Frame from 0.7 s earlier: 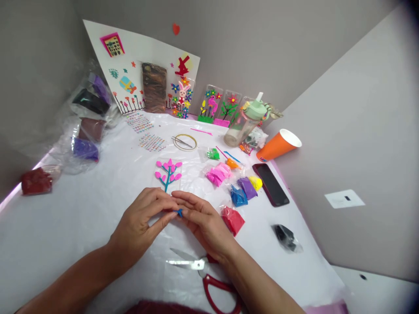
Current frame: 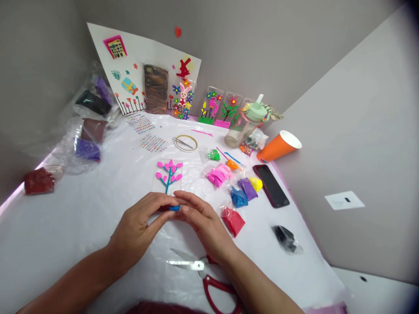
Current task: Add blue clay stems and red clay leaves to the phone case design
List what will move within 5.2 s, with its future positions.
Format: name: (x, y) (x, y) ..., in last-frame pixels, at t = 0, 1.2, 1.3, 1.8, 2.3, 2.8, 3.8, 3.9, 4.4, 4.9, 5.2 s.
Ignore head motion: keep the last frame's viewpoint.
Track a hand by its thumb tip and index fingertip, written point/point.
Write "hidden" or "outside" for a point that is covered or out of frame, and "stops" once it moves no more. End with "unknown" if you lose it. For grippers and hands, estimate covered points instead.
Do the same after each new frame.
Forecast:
small lump of blue clay: (175, 208) (182, 212) (182, 212) (183, 210) (184, 209) (185, 208) (187, 211) (183, 210) (178, 210) (176, 213) (177, 215)
left hand: (173, 210)/(177, 207) (177, 220)/(185, 211) (179, 221)/(185, 211) (178, 221)/(179, 205) (160, 210)/(173, 212) (152, 210)/(171, 205) (169, 212)/(175, 207) (169, 212)/(175, 207) (173, 213)/(177, 209) (169, 214)/(176, 215) (169, 217)/(175, 219)
right hand: (180, 208)/(175, 195) (174, 216)/(181, 211) (175, 214)/(180, 213) (181, 205)/(178, 213) (174, 215)/(176, 213) (174, 214)/(178, 209) (185, 200)/(178, 215) (183, 203)/(176, 211) (175, 213)/(178, 207) (173, 216)/(178, 211) (170, 219)/(178, 215)

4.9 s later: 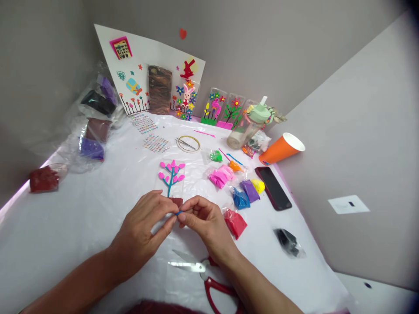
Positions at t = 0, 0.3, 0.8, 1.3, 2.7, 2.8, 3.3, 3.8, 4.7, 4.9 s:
small lump of blue clay: (179, 214) (179, 216) (184, 209) (188, 209) hidden hidden hidden hidden hidden hidden
short blue clay stem: hidden hidden (166, 198) hidden (106, 214) (106, 214) (106, 214) (106, 214) (106, 214) (111, 204)
left hand: (172, 215)/(179, 215) (172, 217)/(178, 220) (168, 199)/(173, 196) (163, 195)/(162, 199) (97, 213)/(106, 194) (98, 202)/(108, 183) (131, 182)/(135, 167) (139, 171)/(140, 156) (112, 180)/(112, 174) (109, 204)/(107, 199)
right hand: (177, 217)/(181, 212) (173, 219)/(181, 216) (187, 207)/(180, 204) (189, 205)/(186, 210) (183, 209)/(181, 212) stops

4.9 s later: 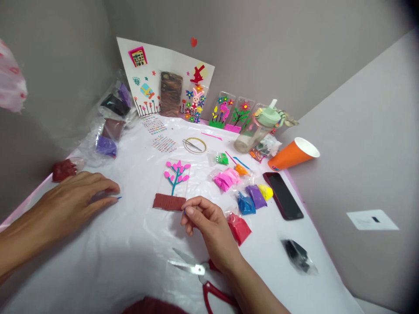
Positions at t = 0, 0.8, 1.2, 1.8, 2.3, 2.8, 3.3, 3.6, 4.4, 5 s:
short blue clay stem: (118, 197) hidden hidden hidden hidden hidden hidden hidden (165, 189) (165, 188)
left hand: (117, 198)/(115, 194) (159, 188)/(162, 189) (167, 188)/(165, 191) (167, 189)/(166, 192) (167, 189)/(166, 191) (167, 189)/(166, 193) (167, 189)/(166, 189) (167, 188)/(166, 190) (164, 184)/(167, 184) (159, 183)/(167, 181)

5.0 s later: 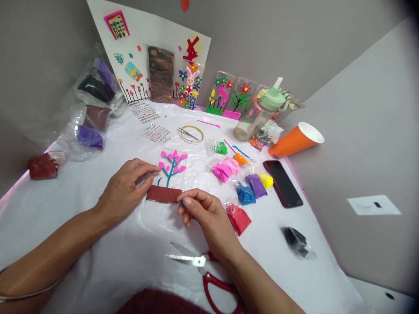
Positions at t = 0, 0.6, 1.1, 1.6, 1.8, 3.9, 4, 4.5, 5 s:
small lump of blue clay: (182, 203) (180, 206) (176, 209) (167, 234) (169, 228) (171, 219) stops
thin blue clay stem: hidden hidden hidden (151, 204) (114, 191) (115, 201) (115, 201) (112, 194) (115, 211)
left hand: (152, 176)/(162, 173) (151, 176)/(161, 173) (175, 213)/(178, 208) (145, 204)/(147, 203) (107, 194)/(113, 190) (107, 205)/(107, 195) (109, 205)/(109, 195) (120, 226)/(111, 185) (90, 229)/(102, 213)
right hand: (181, 198)/(176, 202) (180, 200)/(174, 202) (174, 208)/(178, 205) (165, 238)/(173, 229) (169, 235)/(176, 226) (172, 218)/(175, 219) stops

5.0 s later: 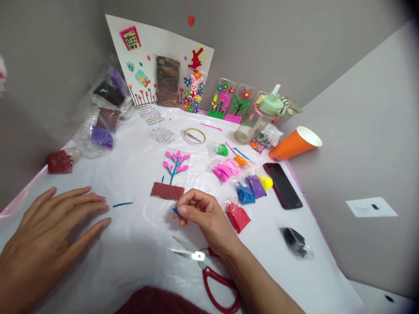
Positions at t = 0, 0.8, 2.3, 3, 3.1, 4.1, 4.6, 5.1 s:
small lump of blue clay: (175, 210) (198, 187) (199, 190) (198, 189) (199, 189) (177, 217) (162, 199) (148, 184)
thin blue clay stem: (122, 204) (168, 186) (181, 181) stops
red-handled scissors: (206, 260) (206, 260) (206, 260) (206, 260) (206, 260) (207, 259) (227, 219) (206, 197)
left hand: (100, 220)/(110, 206) (165, 180)/(168, 187) (184, 173)/(187, 174) (184, 168)/(187, 169) (184, 169)/(186, 172) (196, 219)/(189, 233) (167, 187)/(177, 189) (163, 183)/(167, 184)
right hand: (175, 208)/(179, 210) (199, 188)/(198, 184) (201, 188)/(198, 187) (200, 188)/(198, 187) (199, 187)/(197, 186) (220, 271)/(214, 254) (243, 241)/(225, 212) (211, 211)/(205, 197)

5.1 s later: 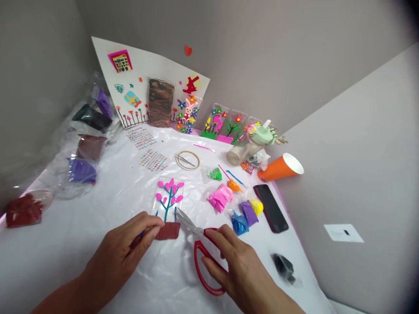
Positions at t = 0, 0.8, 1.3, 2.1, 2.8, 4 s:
small lump of blue clay: (141, 234) (141, 233) (142, 229) (160, 242) (177, 254) hidden
red-handled scissors: (204, 238) (203, 238) (203, 235) (210, 289) (218, 299) (218, 299)
plastic bag of blue clay: (240, 223) (240, 223) (240, 223) (240, 223) (239, 223) (208, 268)
left hand: (158, 231)/(162, 229) (160, 230)/(162, 230) (157, 227)/(161, 225) (161, 225)/(163, 219) (184, 254)/(184, 249) (196, 269)/(198, 267)
right hand: (209, 255)/(203, 237) (209, 255)/(202, 245) (209, 259)/(202, 236) outside/(203, 285) (236, 226)/(243, 222) (214, 277)/(209, 261)

